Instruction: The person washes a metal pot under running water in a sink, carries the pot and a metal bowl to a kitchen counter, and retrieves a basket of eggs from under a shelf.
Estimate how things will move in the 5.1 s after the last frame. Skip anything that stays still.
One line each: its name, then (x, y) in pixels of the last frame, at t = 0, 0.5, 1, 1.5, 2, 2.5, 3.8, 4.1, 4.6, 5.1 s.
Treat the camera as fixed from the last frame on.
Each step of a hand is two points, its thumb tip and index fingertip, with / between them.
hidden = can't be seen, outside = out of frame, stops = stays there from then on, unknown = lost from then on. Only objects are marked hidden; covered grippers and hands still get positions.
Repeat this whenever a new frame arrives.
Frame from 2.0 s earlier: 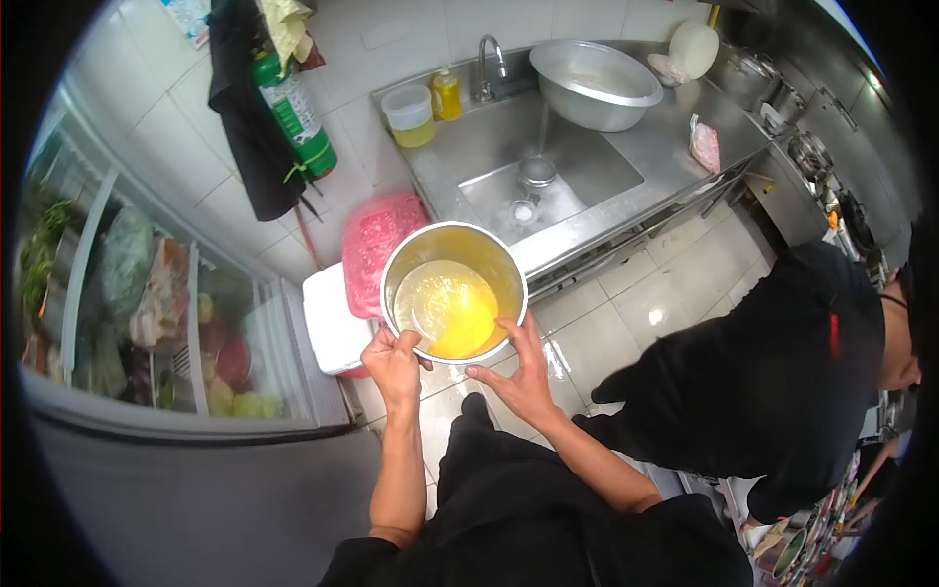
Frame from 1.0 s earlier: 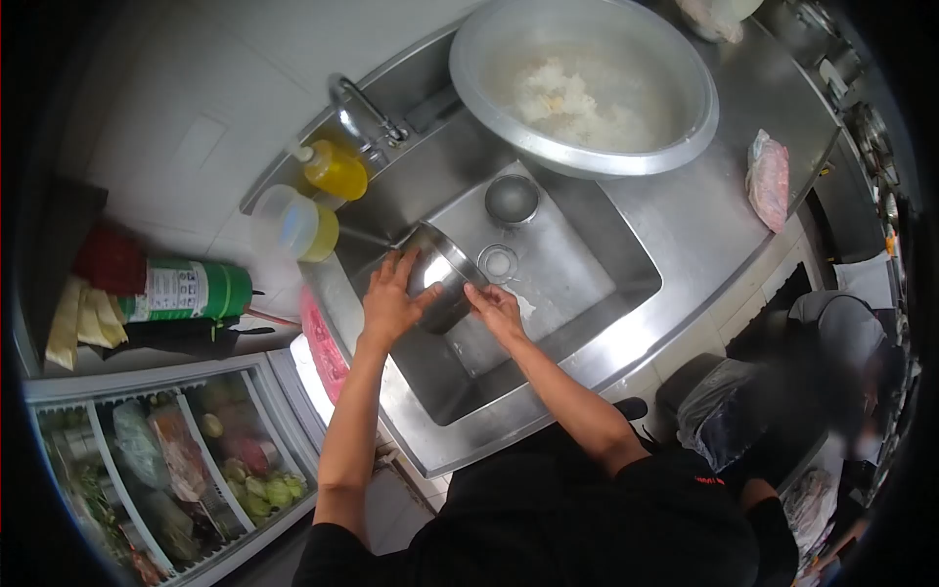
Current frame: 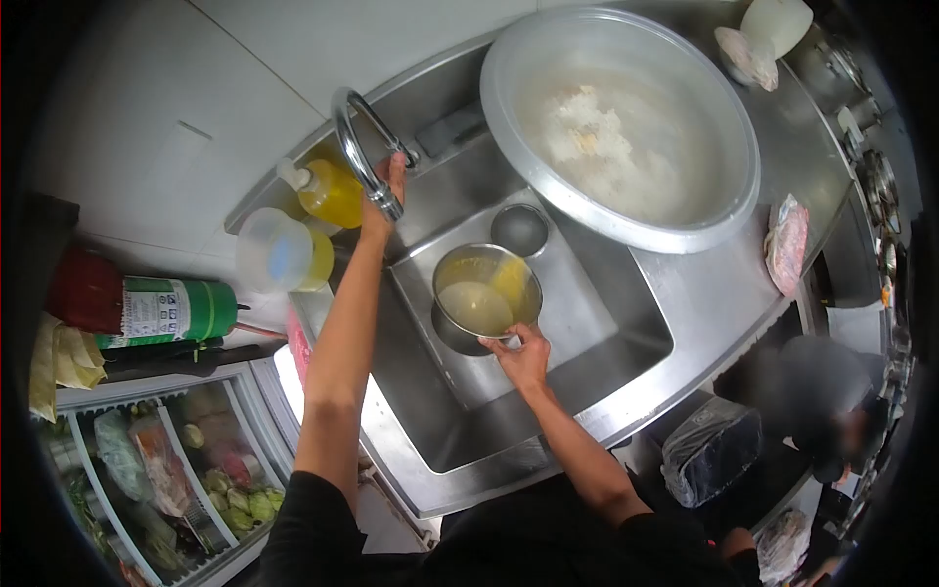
metal pot: (486, 295) (482, 271) (457, 289) (455, 279) (458, 272) (445, 271) (474, 275) (470, 257) (437, 256) (458, 258)
left hand: (401, 151)/(387, 159) (394, 211)/(402, 226) (415, 304)/(417, 311) (414, 276)/(408, 282) (414, 255)/(413, 251) (400, 265)/(398, 264) (423, 262)/(445, 264) (408, 270)/(439, 265) (397, 281)/(406, 286) (419, 281)/(407, 227)
right hand: (485, 338)/(504, 329) (486, 323)/(508, 311) (464, 300)/(471, 281) (464, 284)/(470, 259) (475, 307)/(469, 282) (435, 323)/(447, 323) (491, 258)/(492, 260) (430, 309)/(434, 288) (432, 332)/(416, 310) (456, 322)/(450, 282)

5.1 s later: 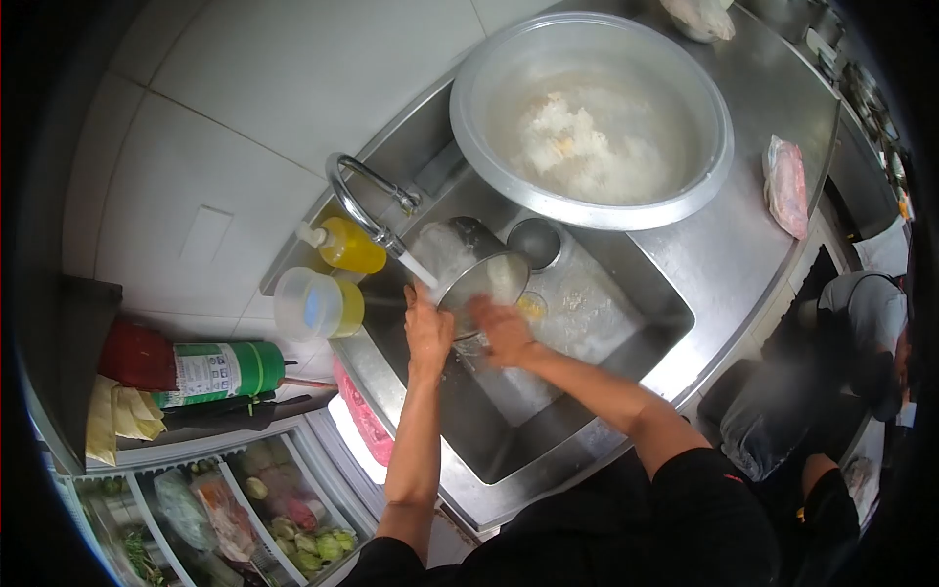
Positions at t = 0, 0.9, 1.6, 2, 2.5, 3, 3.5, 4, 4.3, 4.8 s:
metal pot: (471, 280) (459, 291) (464, 288) (469, 311) (471, 289) (462, 302) (469, 306) (469, 298) (561, 313) (705, 284)
left hand: (437, 307)/(417, 262) (425, 321)/(400, 286) (414, 292)/(409, 270) (427, 304)/(426, 302) (438, 294)/(439, 283) (411, 278)/(407, 272) (423, 304)/(422, 306) (431, 319)/(434, 315) (528, 350)/(522, 342) (687, 328)/(698, 331)
right hand: (483, 340)/(470, 305) (474, 315)/(467, 278) (500, 336)/(493, 327) (502, 328)/(491, 320) (502, 311)/(492, 296) (501, 341)/(491, 336) (515, 333)/(497, 323) (535, 296)/(525, 261) (604, 316)/(619, 297) (725, 281)/(730, 275)

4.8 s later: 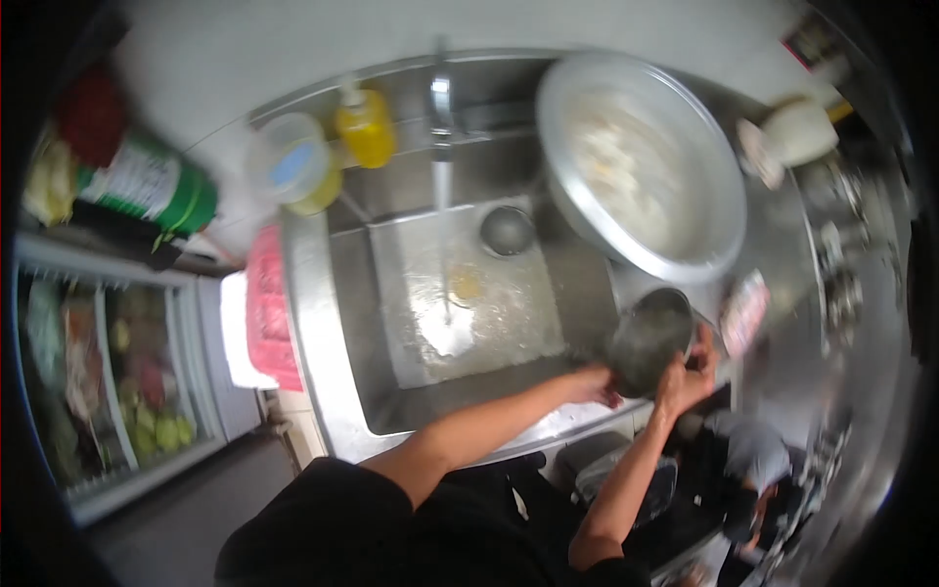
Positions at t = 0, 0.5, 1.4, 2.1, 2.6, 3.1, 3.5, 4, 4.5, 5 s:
blue sponge: (293, 164) (301, 153) (634, 358) (630, 294) hidden hidden hidden hidden hidden hidden
left hand: (618, 372)/(624, 379) (296, 152)/(288, 133) (635, 360)/(637, 342) (625, 328)/(628, 325) (636, 368)/(653, 364) (636, 365)/(643, 361) (634, 367)/(643, 361) (630, 359)/(640, 357) (649, 375)/(650, 365) (630, 352)/(649, 343)
right hand: (682, 348)/(689, 346) (676, 325)/(708, 317) (680, 315)/(699, 308) (675, 318)/(700, 310) (675, 319)/(700, 311) (674, 321)/(700, 313) (674, 327)/(698, 318) (675, 326)/(700, 317) (671, 340)/(696, 328) (661, 345)/(689, 321)

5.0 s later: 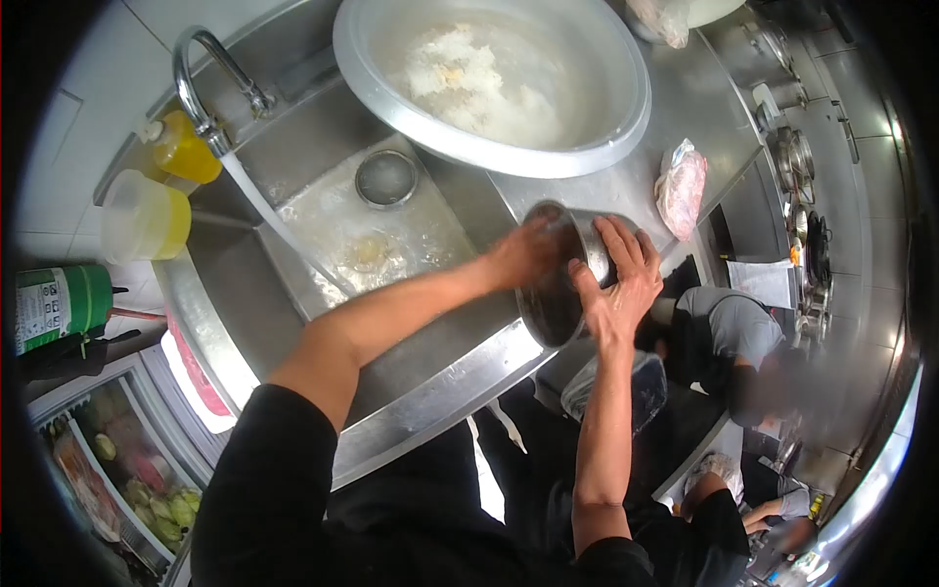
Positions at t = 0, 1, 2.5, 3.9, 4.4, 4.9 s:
metal pot: (575, 269) (571, 255) (561, 242) stops
blue sponge: hidden (535, 260) hidden hidden (528, 239) hidden
left hand: (551, 270)/(571, 253) (531, 294)/(546, 280) (557, 308)/(567, 299) (569, 278)/(579, 253) (535, 278)/(544, 261) (531, 294)/(538, 286)

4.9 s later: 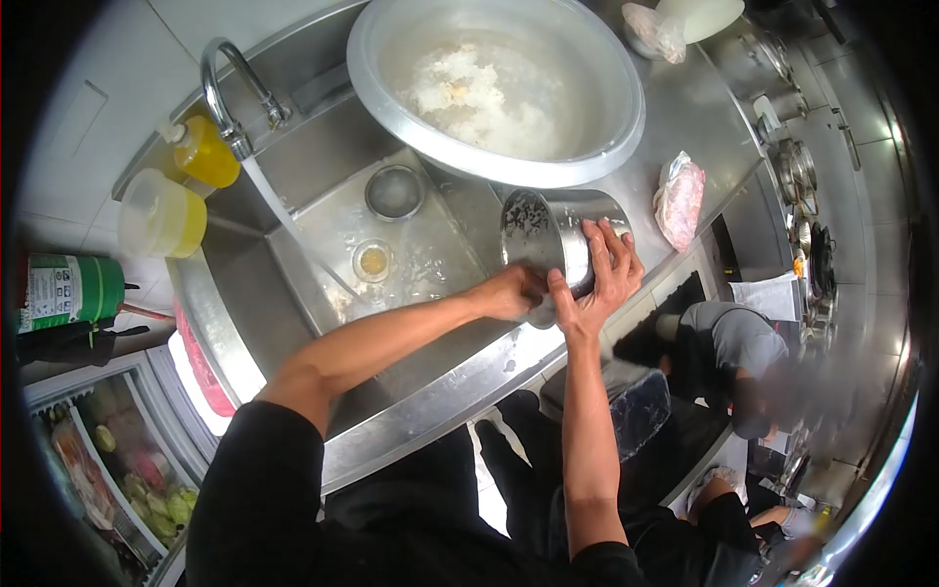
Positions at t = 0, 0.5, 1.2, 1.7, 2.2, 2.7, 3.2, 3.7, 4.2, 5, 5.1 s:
metal pot: (560, 249) (564, 250) (563, 264) (566, 252) (568, 249) (568, 246) (572, 247) (584, 247) (577, 245) (565, 250) (517, 253)
blue sponge: hidden hidden hidden (536, 245) (527, 228) hidden hidden hidden hidden (537, 232) (465, 248)
left hand: (531, 301)/(537, 294) (563, 297)/(559, 286) (566, 318)/(577, 312) (539, 294)/(558, 276) (533, 273)/(538, 263) (548, 295)/(555, 281) (548, 291)/(560, 272) (543, 281)/(554, 270) (576, 279)/(578, 269) (565, 243)/(569, 245) (502, 254)/(503, 252)
right hand: (551, 267)/(591, 226) (551, 284)/(599, 246) (554, 264)/(588, 227) (560, 253)/(598, 218) (563, 253)/(604, 219) (568, 252)/(608, 217) (572, 256)/(614, 221) (570, 256)/(614, 221) (574, 261)/(618, 228) (557, 297)/(584, 273) (508, 311)/(533, 280)

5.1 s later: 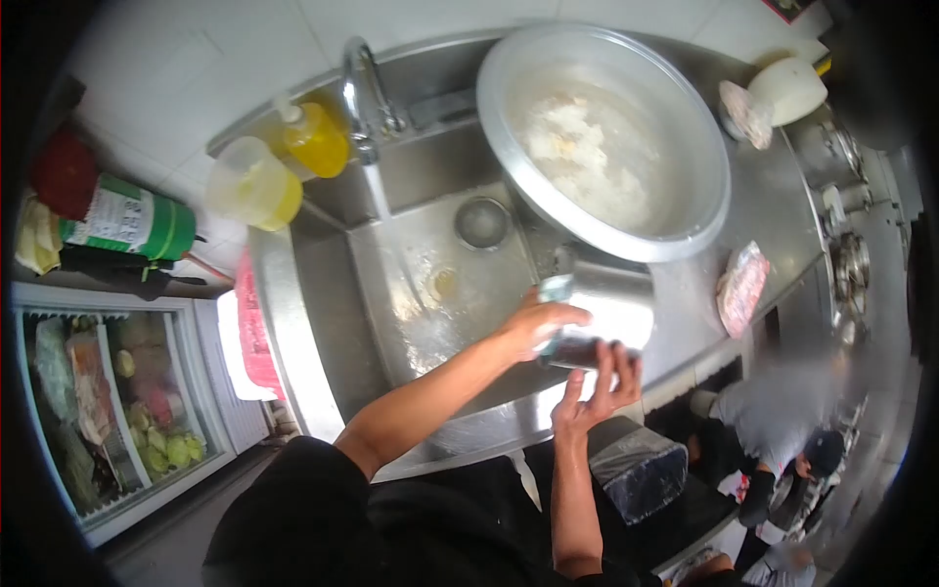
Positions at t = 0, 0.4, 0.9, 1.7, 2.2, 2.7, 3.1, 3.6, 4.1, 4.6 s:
metal pot: (599, 314) (394, 269) (373, 259) (440, 260) (444, 284) (413, 280) (451, 258) (414, 239) (412, 254) (407, 254)
blue sponge: (553, 298) (431, 293) (216, 150) hidden hidden hidden hidden hidden hidden hidden
left hand: (586, 312)/(585, 309) (429, 308)/(411, 291) (236, 140)/(203, 144) (424, 238)/(404, 249) (411, 240)/(415, 257) (373, 273)/(396, 288) (410, 238)/(423, 261) (370, 240)/(361, 222) (376, 240)/(372, 224) (369, 240)/(369, 238)
right hand: (580, 364)/(607, 341) (439, 266)/(448, 264) (419, 260)/(416, 259) (586, 300)/(597, 291) (573, 278)/(590, 262) (461, 276)/(451, 274) (411, 269)/(416, 262) (430, 272)/(423, 254) (418, 303)/(416, 297) (392, 286)/(395, 284)

